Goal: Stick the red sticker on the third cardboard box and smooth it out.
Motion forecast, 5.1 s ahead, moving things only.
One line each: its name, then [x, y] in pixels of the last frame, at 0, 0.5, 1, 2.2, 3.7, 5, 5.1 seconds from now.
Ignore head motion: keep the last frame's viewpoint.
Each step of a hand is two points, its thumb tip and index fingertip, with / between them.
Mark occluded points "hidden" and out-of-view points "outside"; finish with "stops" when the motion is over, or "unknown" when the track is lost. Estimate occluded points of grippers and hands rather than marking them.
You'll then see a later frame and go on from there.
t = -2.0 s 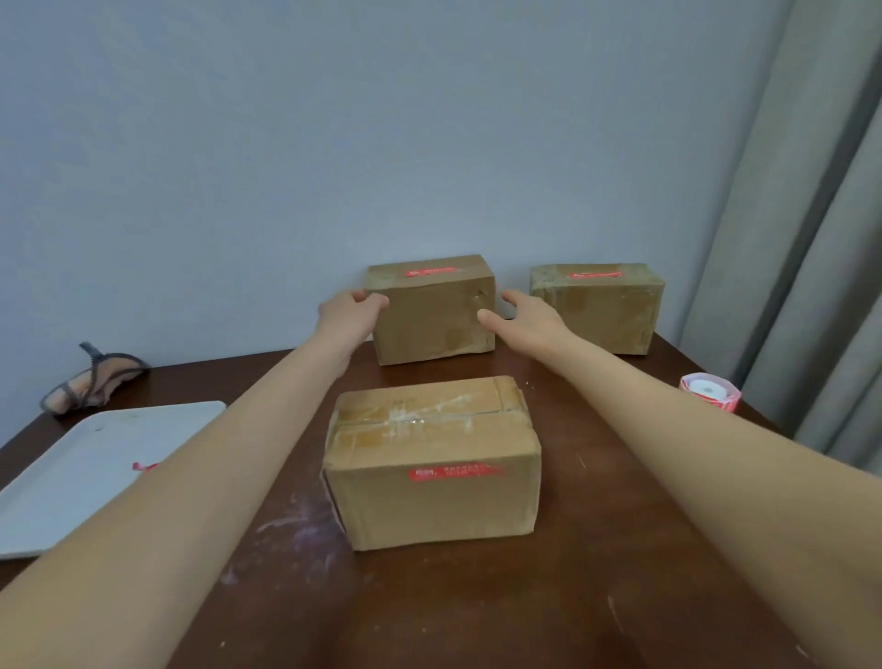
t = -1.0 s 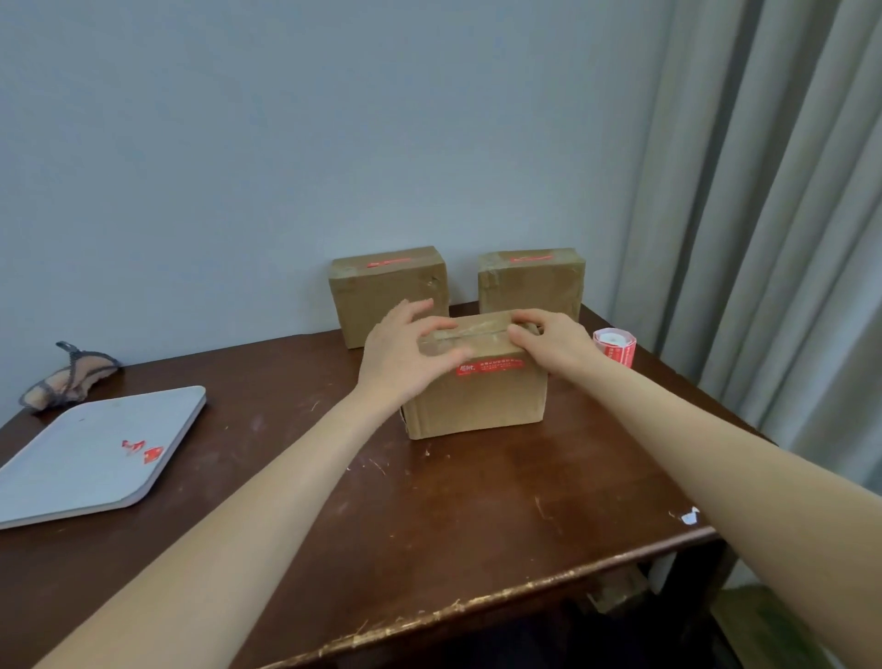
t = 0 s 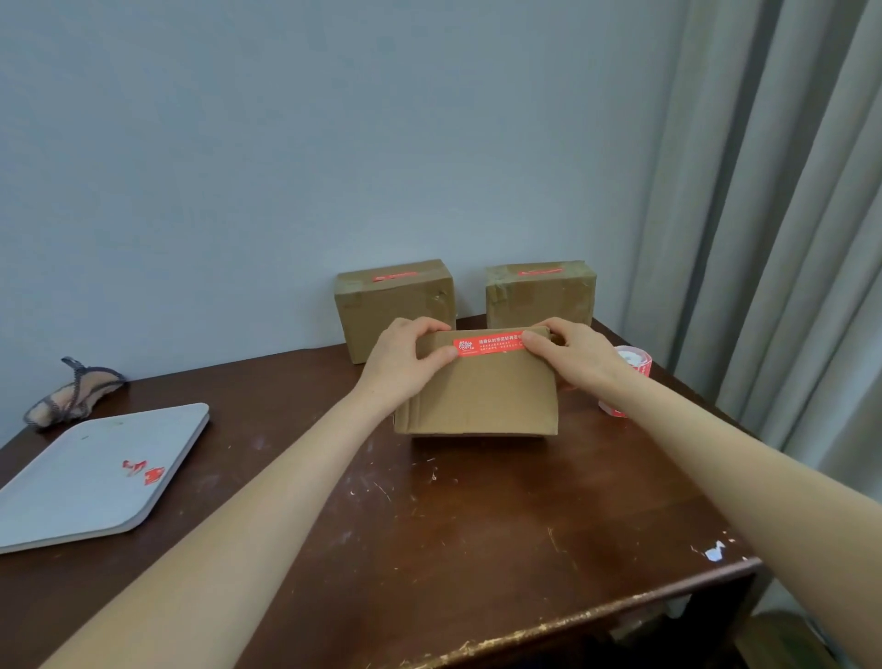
left hand: [455, 346]/[451, 329] [458, 341]/[457, 327] [451, 335]/[456, 328] [450, 347]/[445, 342] stops

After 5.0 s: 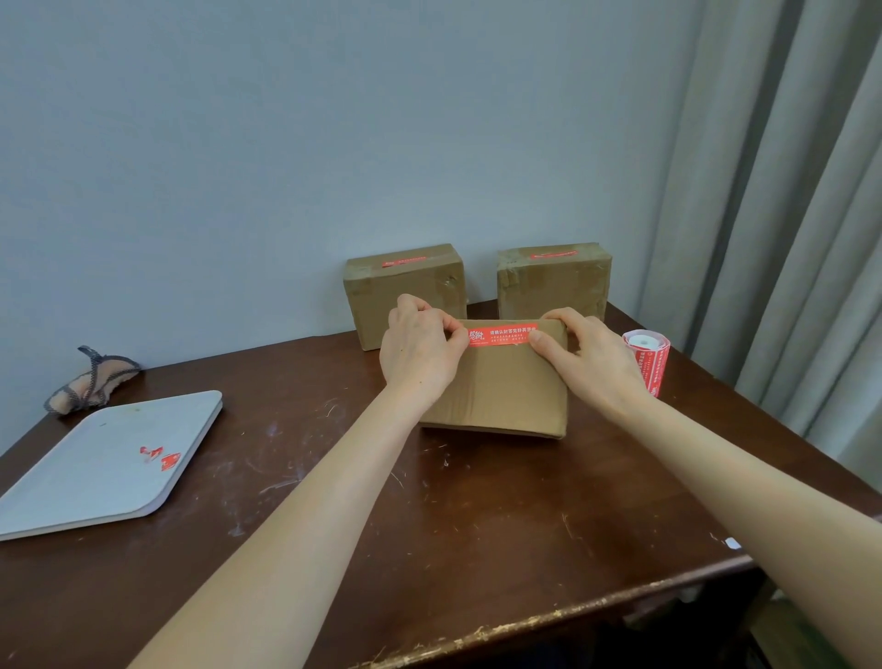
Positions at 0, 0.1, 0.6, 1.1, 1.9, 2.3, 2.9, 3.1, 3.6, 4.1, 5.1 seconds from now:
red sticker: [500, 335] [501, 336] [500, 337] [500, 337] [499, 338] [497, 339] [498, 341] [492, 336] [501, 323] [521, 326] [520, 332]
left hand: [458, 317]/[452, 328] [460, 318]/[453, 328] [458, 319]/[451, 333] [461, 322]/[449, 335] [461, 325]/[450, 331] [463, 327]/[452, 333] [461, 328]/[455, 333] [458, 328]/[451, 331] [461, 322]/[471, 336] [483, 320]/[490, 334] [491, 332]/[495, 347]
right hand: [531, 327]/[536, 319] [531, 327]/[536, 319] [532, 328]/[537, 320] [532, 329]/[537, 319] [532, 330]/[535, 319] [531, 332]/[535, 319] [533, 335]/[536, 321] [533, 336]/[535, 322] [540, 359]/[539, 337] [537, 338]/[547, 334] [570, 335]/[568, 355]

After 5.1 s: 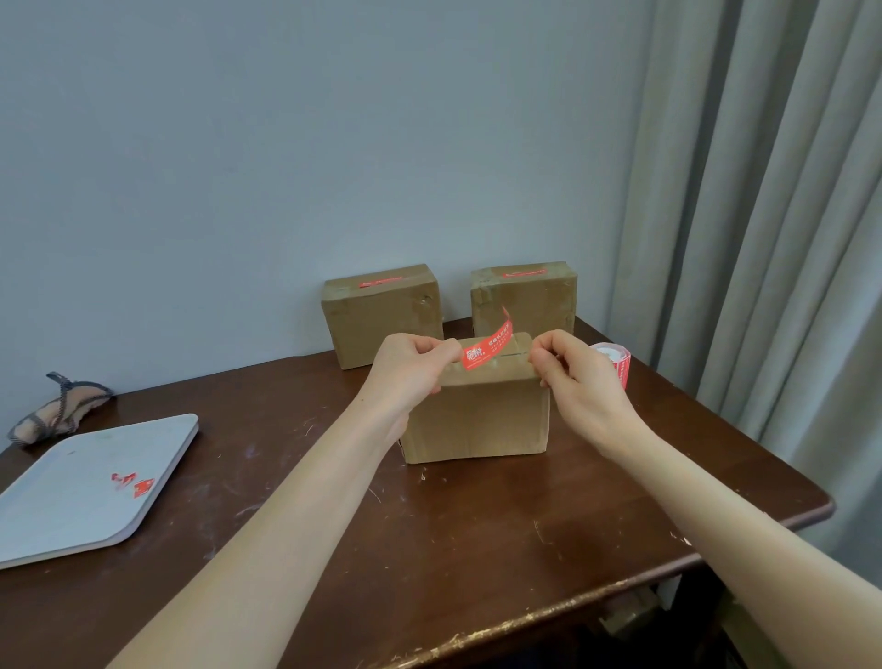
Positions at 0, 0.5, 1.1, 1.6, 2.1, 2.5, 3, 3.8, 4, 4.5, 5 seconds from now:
red sticker: [488, 348] [490, 352] [488, 355] [483, 363] [479, 345] [466, 326] [471, 354] [473, 351] [471, 341] [465, 338] [468, 320]
left hand: [461, 348]/[465, 363] [463, 350]/[459, 367] [459, 349]/[456, 366] [456, 354]/[451, 353] [450, 334]/[445, 331] [438, 319]/[438, 324] [450, 346]/[435, 333] [449, 345]/[447, 340] [451, 330]/[457, 333] [471, 330]/[456, 323] [471, 330]/[465, 324]
right hand: [535, 349]/[533, 368] [515, 343]/[514, 346] [520, 347]/[515, 343] [532, 337]/[523, 336] [509, 343]/[510, 347] [490, 316]/[495, 326] [490, 343]/[507, 349] [497, 341]/[503, 351] [493, 338]/[498, 340] [481, 334]/[487, 330] [470, 335]/[476, 341]

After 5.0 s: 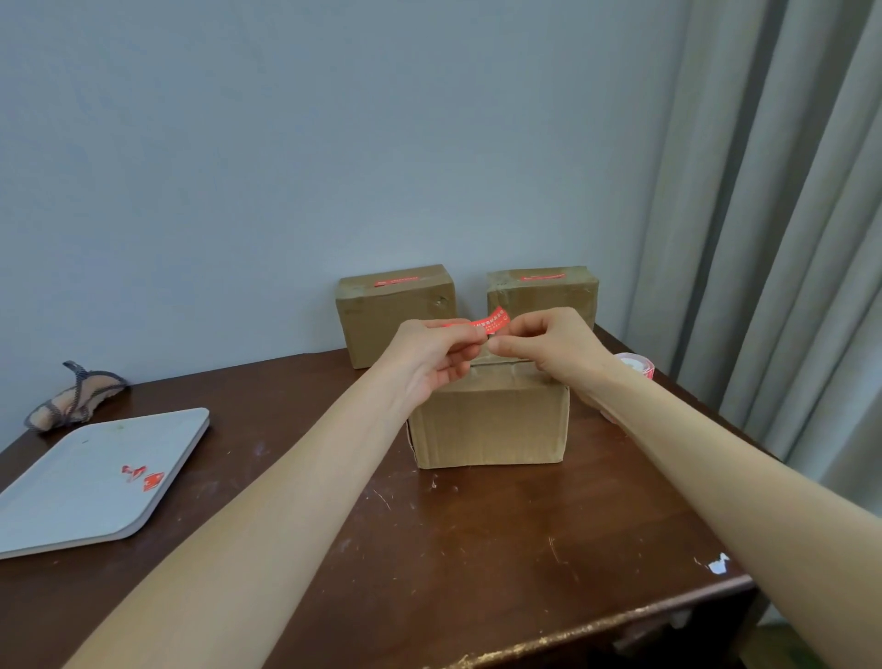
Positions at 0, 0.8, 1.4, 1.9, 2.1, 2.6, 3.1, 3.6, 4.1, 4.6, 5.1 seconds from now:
red sticker: [487, 326] [496, 324] [484, 326] [478, 334] [489, 336] [478, 331] [489, 360] stops
left hand: [490, 336]/[483, 329] [499, 335]/[490, 329] [488, 337]/[480, 326] [481, 336]/[469, 313] [476, 325]/[472, 324] [456, 329]/[456, 322] [466, 347]/[460, 337] [461, 351]/[461, 339] [465, 357]/[451, 329] [483, 379]/[467, 347] [476, 403]/[483, 353]
right hand: [488, 342]/[495, 348] [502, 339]/[496, 344] [509, 352]/[528, 376] [491, 324]/[505, 334] [508, 326]/[514, 340] [500, 315]/[512, 336] [508, 347]/[526, 362] [510, 350]/[530, 359] [503, 356]/[530, 363] [510, 349]/[522, 349] [501, 391]/[485, 355]

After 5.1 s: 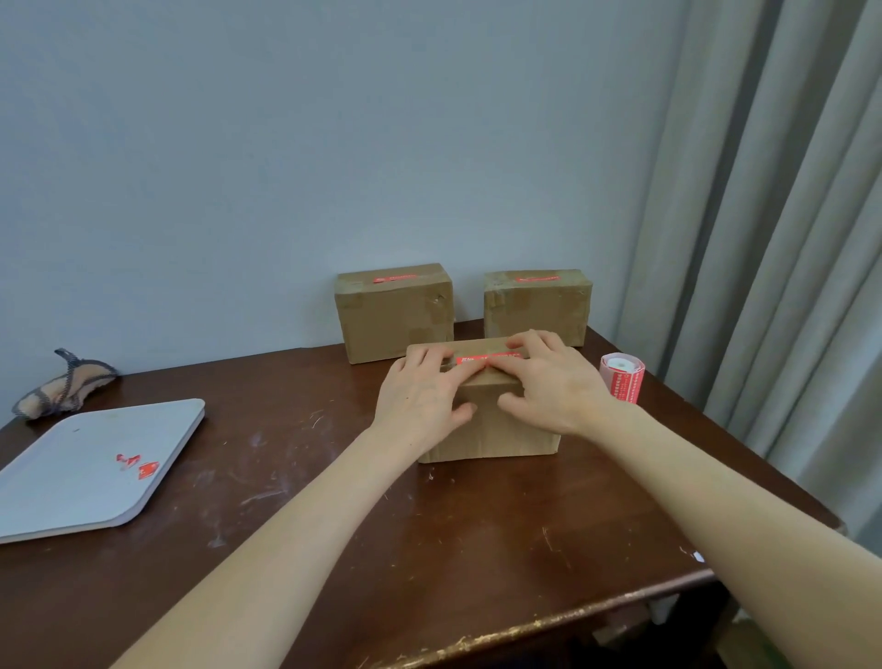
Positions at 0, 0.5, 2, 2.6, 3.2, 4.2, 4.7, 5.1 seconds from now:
left hand: [475, 397]/[482, 349] [469, 395]/[474, 350] [477, 393]/[458, 342] [480, 393]/[469, 338] [473, 397]/[475, 339] [461, 389]/[464, 347] [482, 394]/[474, 338] [474, 389]/[468, 339]
right hand: [499, 386]/[483, 351] [493, 394]/[498, 356] [502, 400]/[519, 348] [496, 400]/[508, 344] [505, 396]/[506, 340] [510, 397]/[518, 354] [499, 400]/[509, 341] [507, 393]/[515, 345]

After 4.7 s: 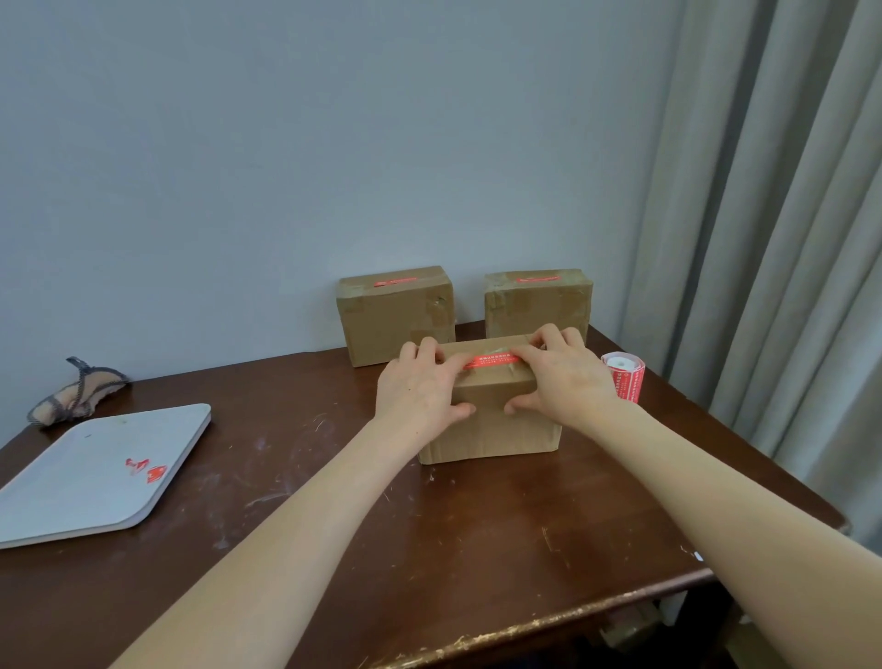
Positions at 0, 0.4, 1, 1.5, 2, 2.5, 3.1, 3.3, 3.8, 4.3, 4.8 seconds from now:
cardboard box with white shipping label: [488, 397] [488, 397] [488, 399] [482, 348] [484, 378] [477, 397] [478, 404] stops
left hand: [480, 395]/[472, 340] [473, 390]/[466, 341] [435, 432]/[392, 381] [427, 336]/[410, 316] [428, 339]/[415, 315] [429, 341]/[417, 329] [433, 362]/[415, 343] [428, 361]/[412, 338] [427, 360]/[421, 341] [426, 356]/[423, 350] [427, 350]/[419, 344]
right hand: [498, 401]/[507, 342] [506, 394]/[513, 346] [522, 424]/[566, 370] [536, 300]/[545, 298] [515, 371]/[532, 321] [503, 349]/[516, 353] [485, 362]/[509, 355] stops

